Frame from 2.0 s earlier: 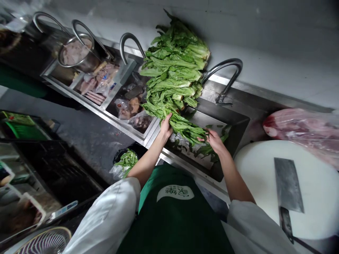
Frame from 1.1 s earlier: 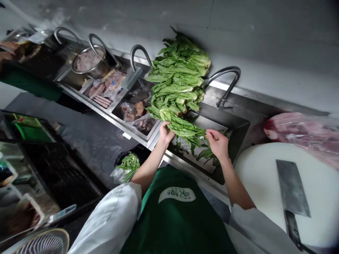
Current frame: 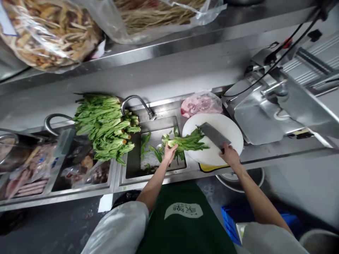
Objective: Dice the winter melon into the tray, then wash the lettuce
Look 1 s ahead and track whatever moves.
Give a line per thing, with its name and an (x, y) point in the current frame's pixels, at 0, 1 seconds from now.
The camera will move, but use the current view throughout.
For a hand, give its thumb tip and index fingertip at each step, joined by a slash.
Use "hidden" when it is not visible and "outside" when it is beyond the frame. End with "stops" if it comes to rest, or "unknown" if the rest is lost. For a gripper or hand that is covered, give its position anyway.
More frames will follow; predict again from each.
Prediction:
cleaver with black handle: (216, 137) (202, 140)
left hand: (178, 143)/(172, 142) (184, 147)/(179, 143)
right hand: (223, 153)/(224, 146) (209, 152)/(209, 154)

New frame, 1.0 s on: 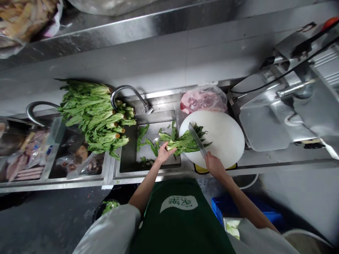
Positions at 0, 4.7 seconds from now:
left hand: (178, 150)/(173, 144) (142, 204)/(146, 205)

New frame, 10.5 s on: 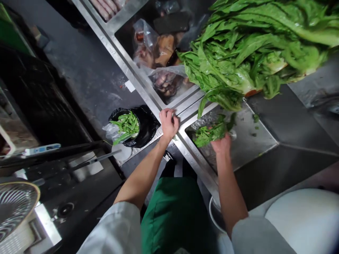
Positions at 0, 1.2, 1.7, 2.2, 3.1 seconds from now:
left hand: (173, 116)/(175, 112) (150, 150)/(153, 150) (171, 118)/(167, 116) stops

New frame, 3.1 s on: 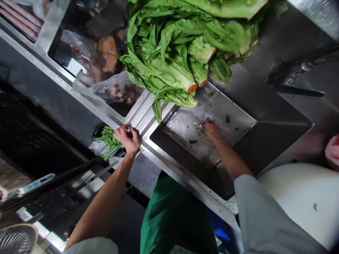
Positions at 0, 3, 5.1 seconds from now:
round metal drain cover: (204, 126) (194, 133) (194, 133)
metal drain strainer basket: hidden (220, 116) (245, 117)
right hand: (203, 127)/(207, 122) (220, 115)/(222, 110) (204, 138)/(203, 136)

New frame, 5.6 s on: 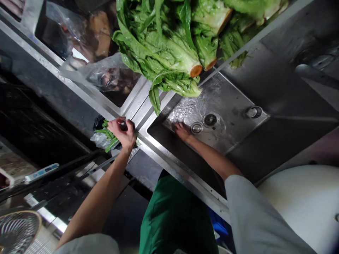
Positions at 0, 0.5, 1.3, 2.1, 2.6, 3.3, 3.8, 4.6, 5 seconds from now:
round metal drain cover: (197, 128) (197, 128) (197, 128) (197, 128) (197, 130) (196, 120) (190, 117) (162, 145) (173, 143)
metal drain strainer basket: (253, 112) (253, 112) (253, 112) (253, 112) (253, 112) (253, 112) (253, 112) (210, 121) (210, 122)
left hand: (128, 121)/(126, 121) (128, 121)/(126, 122) (183, 121)/(184, 124) (193, 120)/(194, 117) (199, 136)/(204, 131) (200, 125)/(197, 114) (196, 117)/(193, 112) (170, 146)/(168, 132) (181, 146)/(179, 132)
right hand: (176, 133)/(173, 130) (215, 122)/(214, 119) unknown

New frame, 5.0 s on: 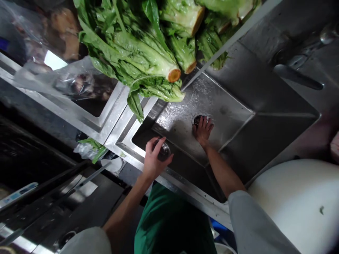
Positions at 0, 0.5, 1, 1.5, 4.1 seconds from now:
round metal drain cover: (162, 150) (165, 149) (165, 149) (164, 149) outside
metal drain strainer basket: (200, 122) (200, 122) (218, 134) (200, 120) hidden
right hand: (194, 125)/(201, 118) (205, 120)/(202, 123) (224, 130)/(222, 130) (198, 120)/(197, 121) unknown

